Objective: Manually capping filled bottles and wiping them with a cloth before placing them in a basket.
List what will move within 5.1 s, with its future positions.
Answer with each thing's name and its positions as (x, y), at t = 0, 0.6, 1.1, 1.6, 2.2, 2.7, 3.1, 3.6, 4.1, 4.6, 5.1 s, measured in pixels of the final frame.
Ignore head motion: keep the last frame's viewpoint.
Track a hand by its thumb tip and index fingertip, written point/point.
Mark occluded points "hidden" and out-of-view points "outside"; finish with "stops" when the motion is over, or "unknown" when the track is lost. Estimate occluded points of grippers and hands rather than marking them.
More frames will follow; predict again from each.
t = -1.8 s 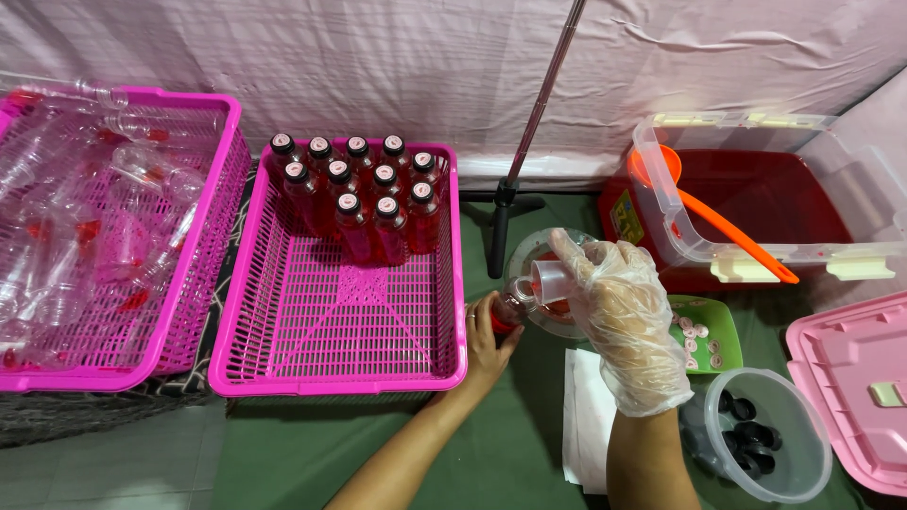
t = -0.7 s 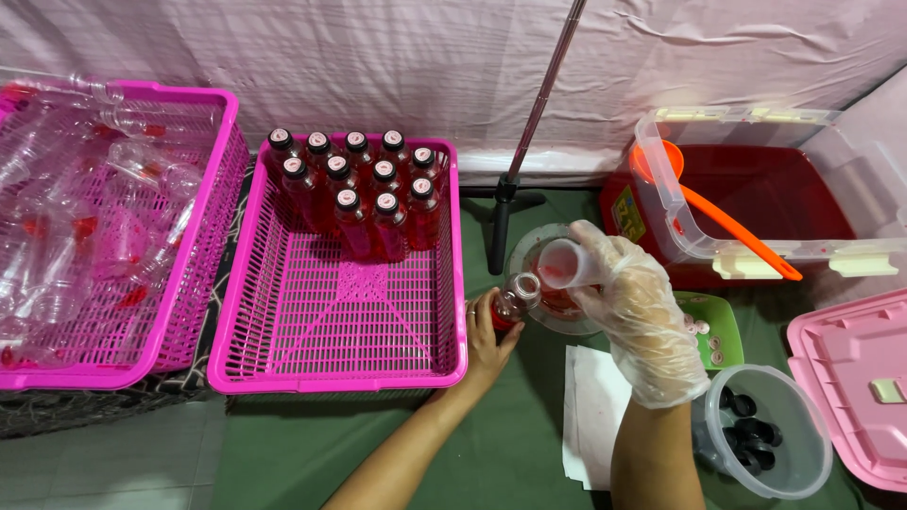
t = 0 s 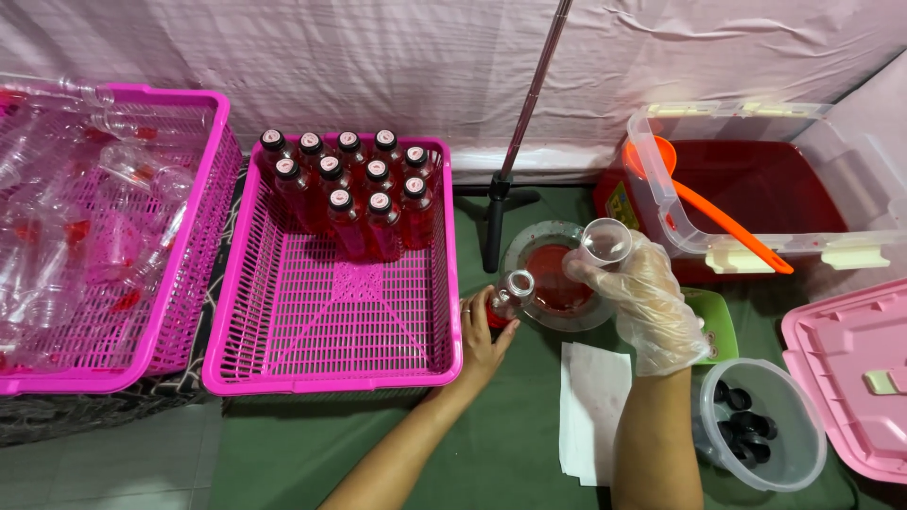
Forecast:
clear plastic measuring cylinder: (597, 249) (588, 253) (587, 253) (587, 255) (579, 250) (566, 253) stops
orange plastic ladle: (700, 204) (700, 204) (700, 204) (700, 204) (700, 204) (700, 204) (700, 204) (705, 205) (717, 210) (715, 213) (719, 221)
right hand: (549, 265)/(573, 248) (554, 272)/(568, 252) (552, 272)/(565, 249) (544, 273)/(559, 249) (554, 267)/(561, 245) (534, 273)/(547, 250) (668, 260)/(681, 246) (775, 227)/(795, 241) (774, 233)/(786, 241) (745, 228)/(738, 215) (757, 230)/(747, 218)

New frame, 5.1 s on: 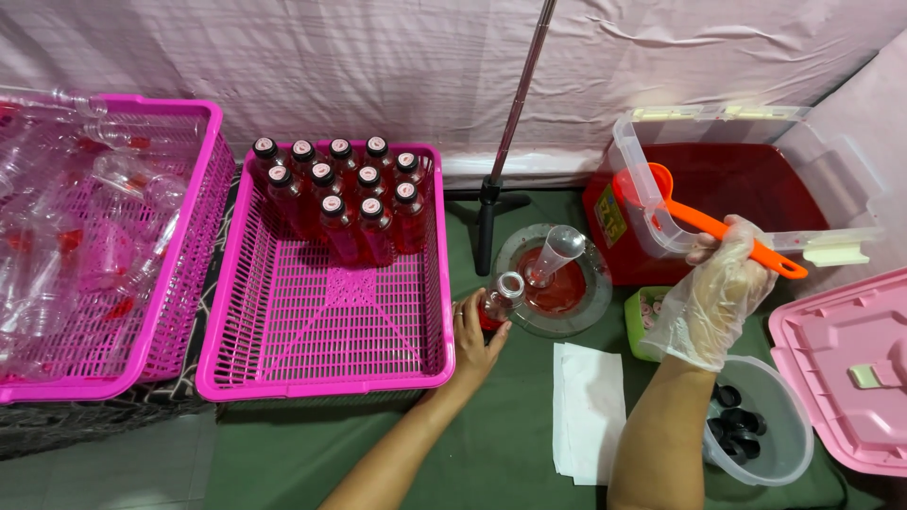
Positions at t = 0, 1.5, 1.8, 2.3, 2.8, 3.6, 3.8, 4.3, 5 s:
orange plastic ladle: (701, 221) (745, 220) (745, 221) (748, 221) (749, 225) (740, 229) (721, 231) (704, 244) (699, 246)
right hand: (736, 229)/(727, 218) (804, 258)/(790, 235) (809, 260)/(791, 237) (812, 259)/(792, 239) (810, 257)/(790, 241) (818, 272)/(803, 250) (803, 270)/(785, 245) (781, 272)/(753, 246) (765, 255)/(733, 240)

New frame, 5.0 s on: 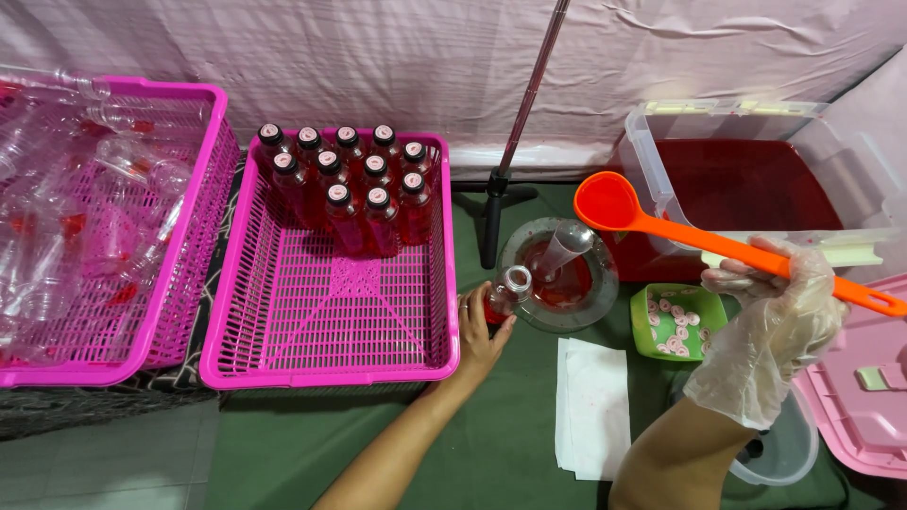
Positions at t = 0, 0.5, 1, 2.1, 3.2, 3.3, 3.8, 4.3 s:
orange plastic ladle: (716, 244) (712, 245) (710, 246) (706, 245) (710, 251) (709, 252) (705, 253) (701, 256)
right hand: (787, 255)/(754, 239) (789, 254)/(747, 241) (791, 254)/(744, 241) (789, 250)/(743, 241) (783, 248)/(741, 247) (781, 248)/(743, 249) (771, 251)/(732, 251) (760, 262)/(726, 246)

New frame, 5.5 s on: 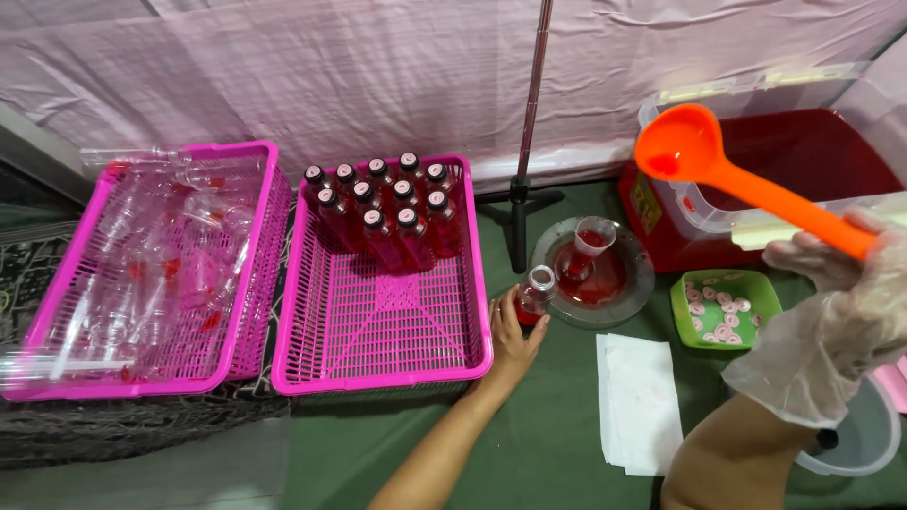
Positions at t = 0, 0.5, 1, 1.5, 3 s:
orange plastic ladle: (772, 200) (779, 193) (736, 198) (749, 199) (748, 220)
right hand: (864, 232)/(842, 215) (832, 207)/(818, 192) (780, 199)/(765, 193) (798, 209)/(782, 200) (861, 256)/(829, 227)

